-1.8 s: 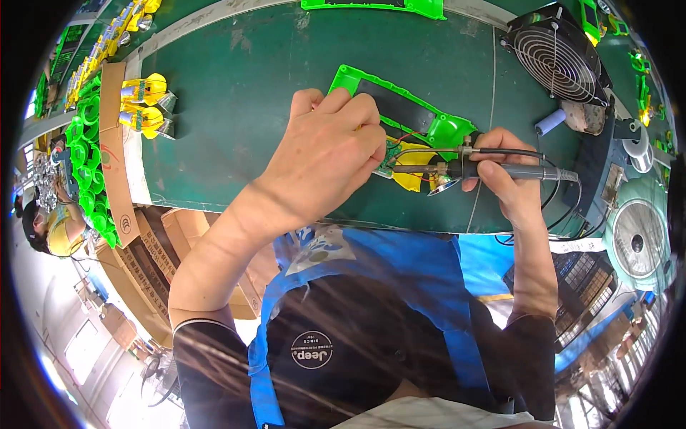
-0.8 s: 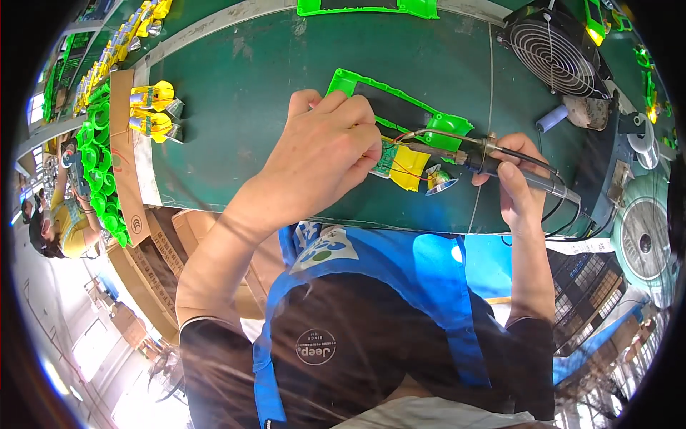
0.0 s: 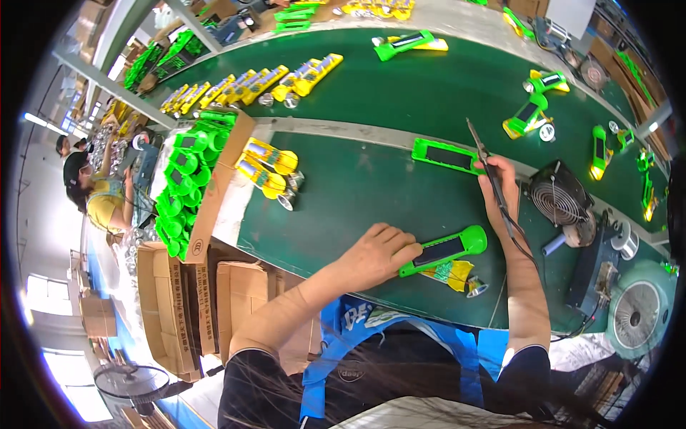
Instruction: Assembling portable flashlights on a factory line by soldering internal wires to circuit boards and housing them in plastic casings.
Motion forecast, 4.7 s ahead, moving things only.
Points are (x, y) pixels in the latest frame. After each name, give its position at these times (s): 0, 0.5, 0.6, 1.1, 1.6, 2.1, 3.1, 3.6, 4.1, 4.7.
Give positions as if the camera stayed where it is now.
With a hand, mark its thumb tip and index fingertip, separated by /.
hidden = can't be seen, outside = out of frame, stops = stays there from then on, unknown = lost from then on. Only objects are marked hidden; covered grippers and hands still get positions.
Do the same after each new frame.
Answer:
soldering iron: (494, 182) (507, 227) (491, 224) (497, 225) (492, 217) (569, 299) (502, 276) (505, 275) (513, 269) (506, 263)
green flashlight casing: (442, 251) (417, 88) (421, 82) (433, 91) stops
yellow flashlight body with circuit board: (439, 270) (428, 97) (431, 93) (434, 104) stops
green flashlight casing: (450, 157) (474, 198) (470, 193) stops
yellow flashlight body with circuit board: (318, 73) (318, 73) (318, 73) (323, 72) (408, 229) (446, 236) stops
left hand: (399, 268)/(415, 250) (412, 114)/(403, 92) (421, 108)/(412, 84) (319, 87)/(317, 69) (403, 245)/(401, 207) (437, 258)/(446, 255) (435, 243)/(442, 237) (436, 243)/(444, 236) (437, 244)/(443, 237) (449, 240)/(457, 239)
right hand: (481, 175)/(491, 160) (491, 231)/(507, 217) (475, 230)/(491, 214) (483, 232)/(498, 220) (474, 216)/(488, 197) (572, 303)/(575, 292) (497, 275)/(503, 270) (504, 274)/(509, 268) (514, 270)/(518, 262) (493, 268)/(510, 253)

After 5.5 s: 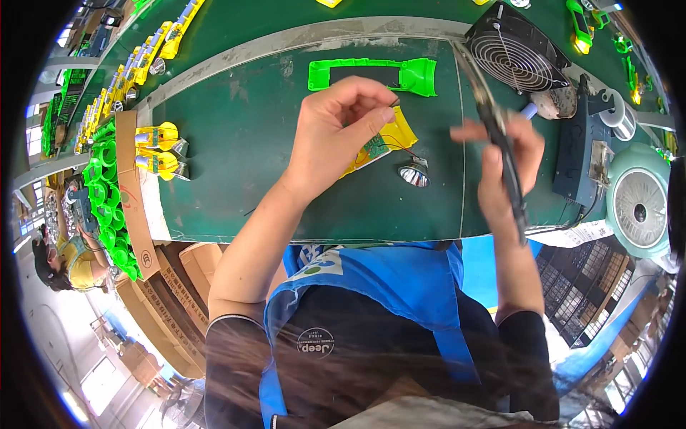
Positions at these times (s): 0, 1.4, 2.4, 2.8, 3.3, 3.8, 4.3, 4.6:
soldering iron: (497, 135) (470, 131) (463, 137) (459, 138) (477, 138) (501, 153) stops
green flashlight casing: (372, 76) (409, 119) (412, 135) stops
left hand: (390, 111)/(390, 103) (351, 127)/(355, 120) (359, 127)/(363, 124) stops
right hand: (480, 149)/(501, 119) (470, 120)/(466, 119) (459, 125)/(459, 125) (453, 128)/(455, 127) (482, 131)/(480, 127) (509, 149)/(505, 138) (515, 150)/(509, 138) (515, 151)/(509, 139)

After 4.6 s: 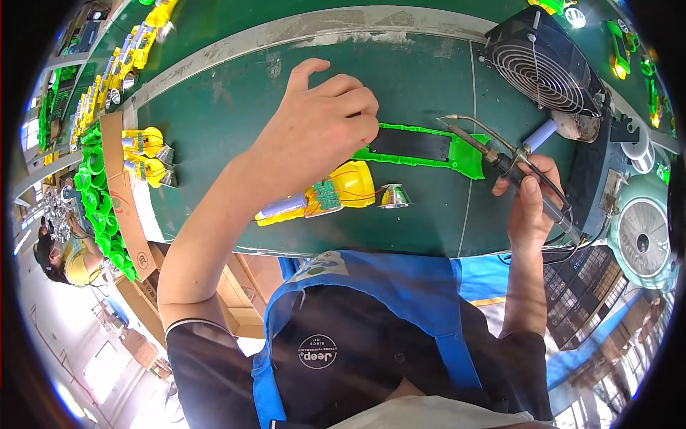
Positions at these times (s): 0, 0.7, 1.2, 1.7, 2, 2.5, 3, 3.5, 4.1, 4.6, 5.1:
soldering iron: (514, 175) (509, 147) (451, 139) (501, 157) (492, 160) (509, 168) (467, 181) (491, 171) (506, 205) (469, 202) (469, 205)
green flashlight casing: (418, 147) (418, 147) (380, 148) stops
yellow flashlight body with circuit board: (316, 196) (316, 196) (359, 198) (354, 189) stops
left hand: (356, 136)/(357, 137) (340, 174)/(339, 166) (391, 180)/(399, 170) (381, 156)/(386, 158) (381, 152)/(383, 159) (377, 157)/(381, 158) (378, 156)/(384, 157) (386, 152)/(382, 155) (342, 200)/(352, 195) (354, 194)/(355, 199) (352, 193)/(357, 195)
right hand: (528, 179)/(522, 160) (523, 155)/(519, 134) (459, 141)/(452, 122) (499, 150)/(493, 142) (486, 157)/(484, 147) (505, 163)/(501, 153) (454, 200)/(471, 165) (494, 177)/(498, 156) (513, 207)/(508, 187) (465, 195)/(464, 183) (458, 203)/(462, 190)

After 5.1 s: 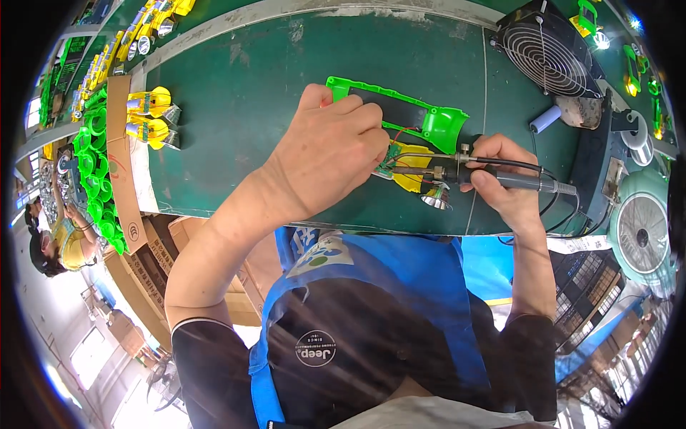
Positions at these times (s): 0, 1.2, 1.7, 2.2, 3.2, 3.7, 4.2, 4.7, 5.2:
soldering iron: (480, 176) (523, 157) (507, 154) (496, 112) (486, 118) (505, 132) (536, 167) (450, 112) (511, 152)
green flashlight casing: (398, 112) (369, 119) outside outside stops
yellow flashlight body with circuit board: (375, 157) (366, 145) outside outside stops
green flashlight casing: hidden hidden hidden hidden hidden (199, 32) (411, 2) stops
green flashlight casing: hidden hidden hidden hidden hidden (181, 81) (366, 36) (353, 33) (353, 33)
green flashlight casing: hidden hidden hidden hidden hidden (194, 85) (381, 59) (421, 70) (421, 70)
green flashlight casing: hidden hidden hidden hidden hidden (86, 160) (140, 111) (146, 108) (302, 129)
left hand: (365, 157)/(370, 156) (331, 152)/(329, 123) outside (70, 216)/(58, 196) (91, 185)/(75, 161) (171, 106)/(160, 53) (370, 72)/(406, 23) (152, 121)/(141, 97) (274, 130)/(277, 119)
right hand: (470, 173)/(473, 161) (543, 165)/(529, 149) (531, 166)/(516, 151) (515, 129)/(502, 112) (504, 118)/(493, 104) (530, 138)/(514, 123) (557, 177)/(543, 160) (461, 131)/(458, 99) (522, 190)/(526, 135)

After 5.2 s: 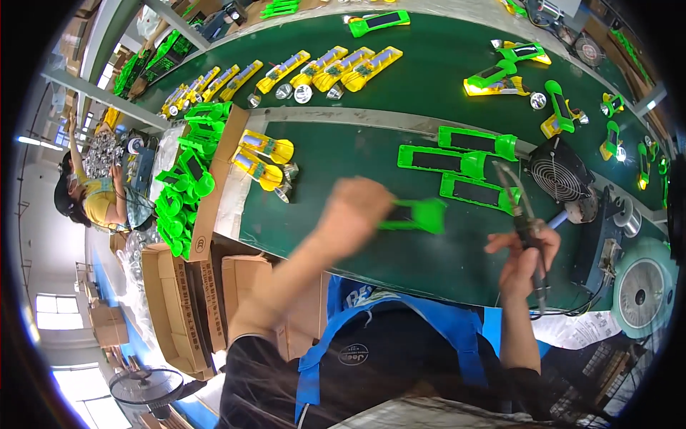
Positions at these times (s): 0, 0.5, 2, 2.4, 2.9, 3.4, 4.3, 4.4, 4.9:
soldering iron: (527, 236) (502, 227) (518, 275) (515, 274) (522, 274) (533, 259) (497, 218) (497, 224) (510, 234)
yellow flashlight body with circuit board: (372, 68) (371, 66) (430, 242) stops
green flashlight casing: (405, 214) (470, 205) (470, 205) (470, 205) (470, 205) (470, 205) (463, 204) (467, 214) (470, 229)
left hand: (377, 211)/(384, 204) (375, 75)/(373, 57) (461, 238)/(466, 234) (460, 238)/(464, 234) (462, 237)/(464, 233) (461, 236)/(463, 233) (449, 224)/(450, 212) (437, 212)/(437, 207) (437, 217)/(438, 215)
right hand: (532, 255)/(537, 226) (495, 235)/(505, 219) (515, 274)/(521, 267) (512, 274)/(519, 268) (524, 272)/(527, 266) (534, 265)/(542, 254) (484, 218)/(495, 203) (487, 226)/(498, 213) (509, 227)/(508, 227)

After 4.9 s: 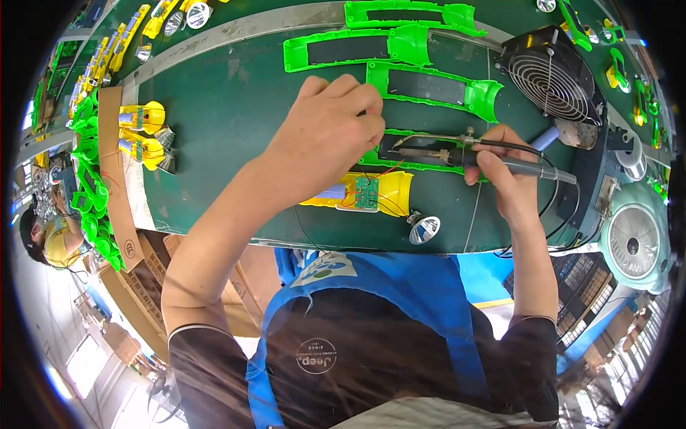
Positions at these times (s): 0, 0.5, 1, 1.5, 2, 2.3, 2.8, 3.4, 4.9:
soldering iron: (482, 161) (473, 162) (495, 165) (506, 167) (513, 131) (477, 147) (518, 169) (504, 180) (521, 181)
yellow flashlight body with circuit board: (352, 192) (352, 192) (352, 192) (352, 192) (352, 192) (385, 194) (381, 190) stops
green flashlight casing: (420, 151) (420, 151) (420, 151) (420, 151) (426, 149) (409, 160) (415, 158) stops
left hand: (365, 142)/(365, 140) (365, 140)/(367, 138) (364, 141)/(368, 139) (363, 139)/(365, 137) (387, 168)/(392, 164) (418, 173)/(426, 168) (404, 163)/(413, 162) (412, 159)/(411, 162) (331, 174)/(306, 176)
right hand: (481, 153)/(478, 148) (467, 154)/(470, 148) (499, 164)/(491, 155) (514, 170)/(510, 155) (524, 142)/(515, 119) (487, 156)/(481, 137) (526, 163)/(514, 157) (501, 173)/(502, 168) (535, 199)/(531, 175)

